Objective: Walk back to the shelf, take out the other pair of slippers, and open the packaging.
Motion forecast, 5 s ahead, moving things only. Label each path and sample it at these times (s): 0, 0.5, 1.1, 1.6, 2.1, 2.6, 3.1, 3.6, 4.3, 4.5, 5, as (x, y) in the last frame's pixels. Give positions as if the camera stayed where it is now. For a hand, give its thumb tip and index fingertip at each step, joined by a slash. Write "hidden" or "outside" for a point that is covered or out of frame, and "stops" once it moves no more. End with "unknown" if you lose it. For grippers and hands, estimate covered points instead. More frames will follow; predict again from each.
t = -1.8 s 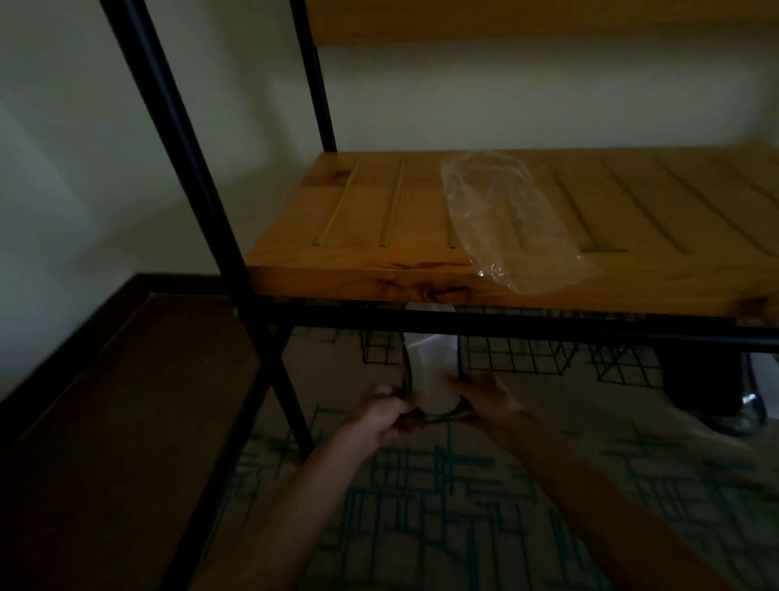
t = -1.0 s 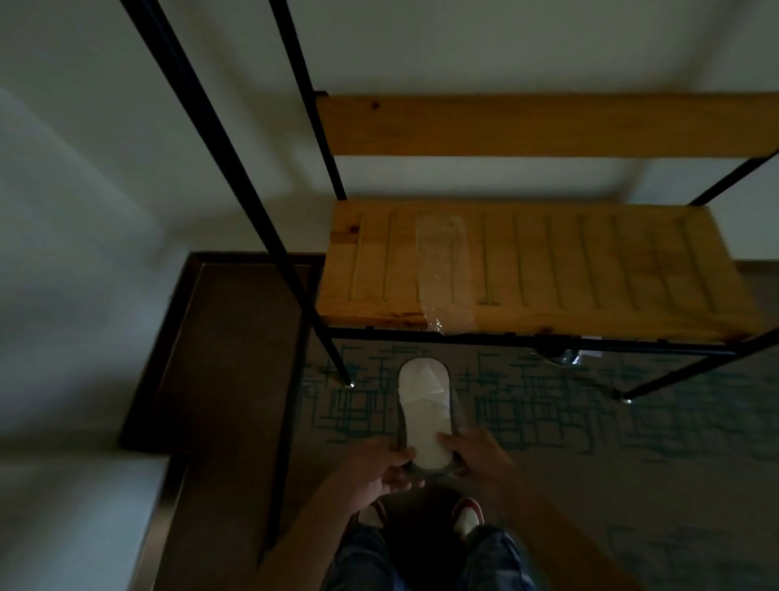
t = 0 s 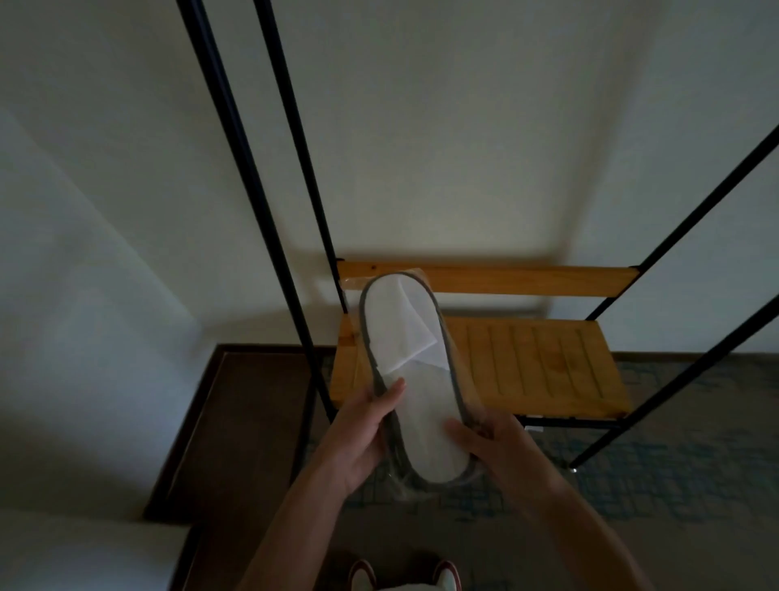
white slipper with grey trim: (416, 375) (397, 349) (391, 337) (392, 339) (392, 338) (385, 337) (368, 338) (371, 329) (355, 321) (361, 325) (356, 331)
clear plastic slipper bag: (417, 381) (401, 357) (392, 346) (392, 348) (392, 347) (384, 345) (370, 347) (371, 339) (356, 331) (362, 335) (360, 342)
left hand: (410, 387)/(417, 374) (391, 358)/(390, 343) (386, 347)/(385, 332) (387, 349)/(388, 337) (385, 346)/(387, 338) (380, 346)/(381, 339) (365, 352)/(366, 347) (363, 338)/(365, 333) (346, 327)/(352, 320) (355, 331)/(360, 325) (347, 330)/(350, 325)
right hand: (446, 420)/(433, 416) (465, 405)/(462, 398) (441, 418)/(436, 376) (432, 412)/(425, 392) (440, 402)/(441, 406) (452, 409)/(450, 402) (455, 418)/(453, 420) (377, 459)/(383, 421) (401, 415)/(404, 391) (400, 425)/(400, 404) (414, 432)/(409, 435)

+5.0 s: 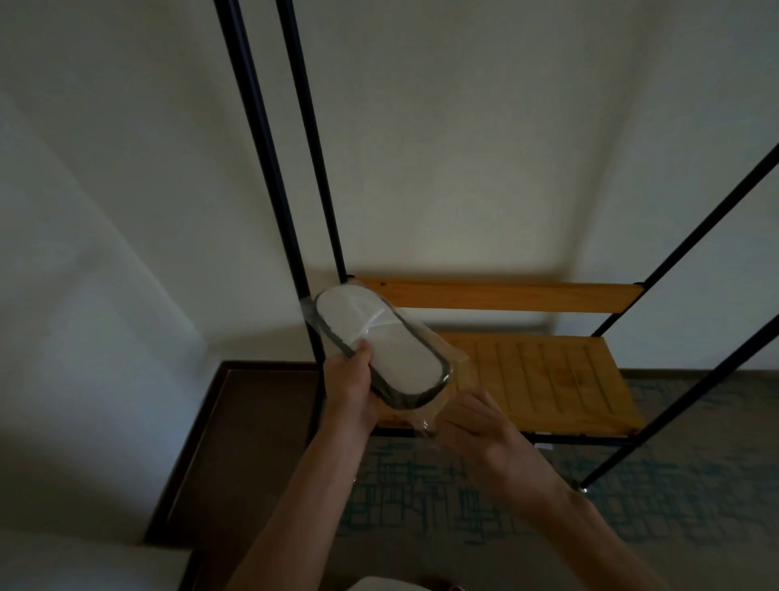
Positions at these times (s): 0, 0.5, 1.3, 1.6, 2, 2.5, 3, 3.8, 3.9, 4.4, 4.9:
white slipper with grey trim: (381, 342) (381, 322) (415, 345) (422, 356) (428, 367) (442, 390) (509, 409) (497, 370) (492, 375) (495, 400) (486, 404)
clear plastic slipper bag: (387, 353) (386, 338) (402, 352) (412, 362) (415, 367) (405, 375) (355, 349) (393, 422) (398, 424) (411, 440) (401, 399)
left hand: (373, 342)/(375, 337) (370, 327)/(374, 322) (344, 323)/(373, 314) (355, 329)/(379, 324) (350, 335)/(372, 332) (342, 325)/(360, 324) (263, 313)/(284, 310) (330, 365)/(347, 367) (338, 371)/(352, 373) (375, 385)/(381, 386) (383, 366)/(382, 362)
right hand: (444, 441)/(440, 444) (467, 404)/(452, 405) (471, 401)/(462, 396) (470, 415)/(462, 402) (478, 428)/(471, 420) (493, 432)/(486, 416) (559, 455)/(549, 437) (517, 406)/(516, 403) (517, 415)/(511, 407) (511, 442)/(509, 431) (499, 437)/(497, 432)

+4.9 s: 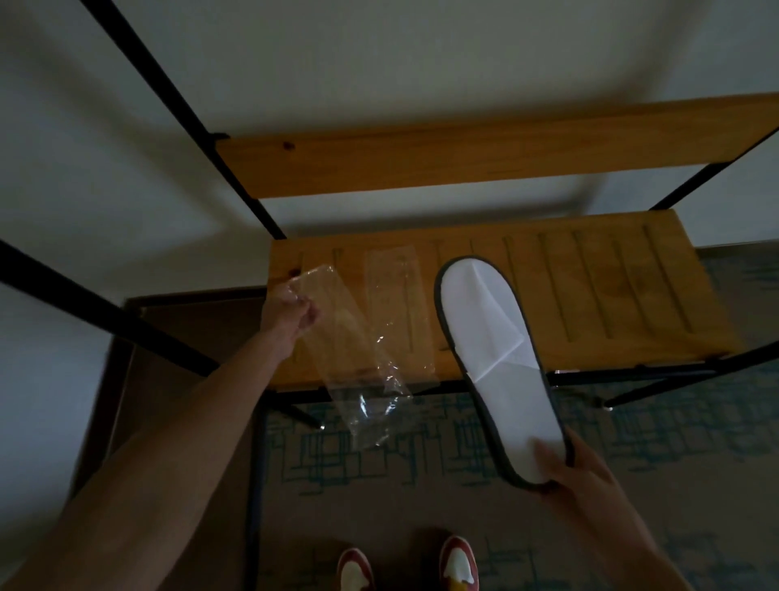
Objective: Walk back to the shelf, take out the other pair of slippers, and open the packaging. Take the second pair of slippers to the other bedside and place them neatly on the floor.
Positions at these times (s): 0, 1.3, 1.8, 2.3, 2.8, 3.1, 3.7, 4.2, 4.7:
white slipper with grey trim: (500, 369) (440, 405) outside hidden hidden hidden hidden hidden hidden
clear plastic slipper bag: (349, 356) (333, 334) (333, 334) (333, 334) (333, 334) (333, 334) hidden hidden hidden
left hand: (310, 304)/(310, 296) (338, 443)/(416, 429) outside unknown
right hand: (531, 443)/(522, 420) outside/(528, 467) outside unknown

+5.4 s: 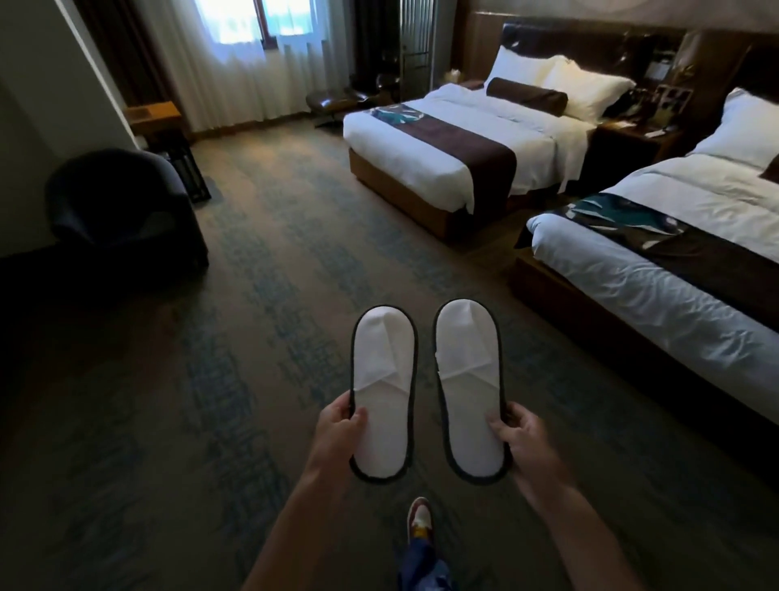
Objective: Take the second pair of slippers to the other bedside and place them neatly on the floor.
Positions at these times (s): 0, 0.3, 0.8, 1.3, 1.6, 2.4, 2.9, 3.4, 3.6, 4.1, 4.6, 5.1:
white slipper with grey trim: (471, 389) (468, 305) (469, 224) (472, 169) (481, 158) (519, 132) (540, 124) (568, 131) (572, 144) (557, 192) (535, 224) (517, 235)
white slipper with grey trim: (382, 392) (398, 292) (414, 212) (429, 159) (442, 142) (488, 109) (511, 99) (546, 107) (552, 119) (546, 173) (531, 210) (528, 224)
left hand: (363, 410)/(374, 394) (384, 307)/(392, 296) (404, 226)/(408, 224) (423, 171)/(424, 170) (437, 151)/(437, 151) (483, 116)/(482, 116) (505, 105)/(506, 107) (538, 112)/(541, 112) (544, 123)/(547, 124) (539, 172)/(539, 173) (526, 205)/(528, 207) (526, 218)/(529, 221)
right hand: (488, 417)/(483, 404) (481, 316)/(477, 307) (478, 223)/(476, 218) (476, 164)/(476, 159) (485, 151)/(486, 150) (522, 123)/(524, 126) (541, 113)/(546, 116) (569, 121)/(570, 124) (571, 135)/(572, 138) (552, 186)/(553, 187) (528, 217)/(530, 219) (509, 227)/(510, 230)

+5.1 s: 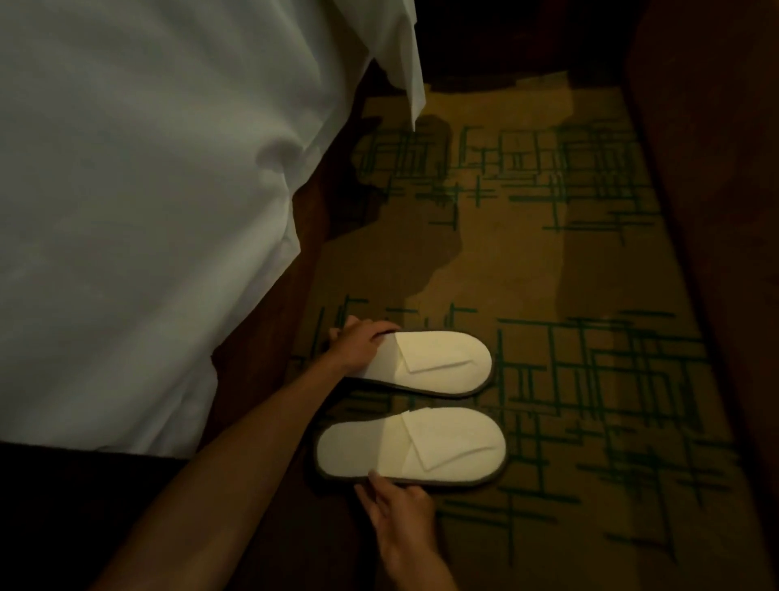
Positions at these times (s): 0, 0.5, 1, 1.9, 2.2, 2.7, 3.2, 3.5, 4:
white slipper with grey trim: (411, 446) (402, 450) (402, 450) (402, 450) (402, 450) (403, 441) (401, 411) (401, 407) (399, 404)
white slipper with grey trim: (416, 362) (416, 367) (412, 368) (402, 343) stops
left hand: (381, 330)/(400, 328) (359, 335)/(368, 327) (344, 384)/(326, 350) (332, 357)/(327, 335) (330, 383)/(325, 366) (341, 476)/(311, 418) (340, 436)/(316, 392) (339, 433)/(312, 392) (341, 430)/(318, 395)
right hand: (362, 481)/(372, 470) (355, 498)/(354, 487) (476, 399)/(503, 350) (455, 374)/(473, 334) (465, 390)/(492, 351) (451, 490)/(482, 401) (449, 449)/(475, 386) (446, 445)/(470, 387) (449, 440)/(474, 382)

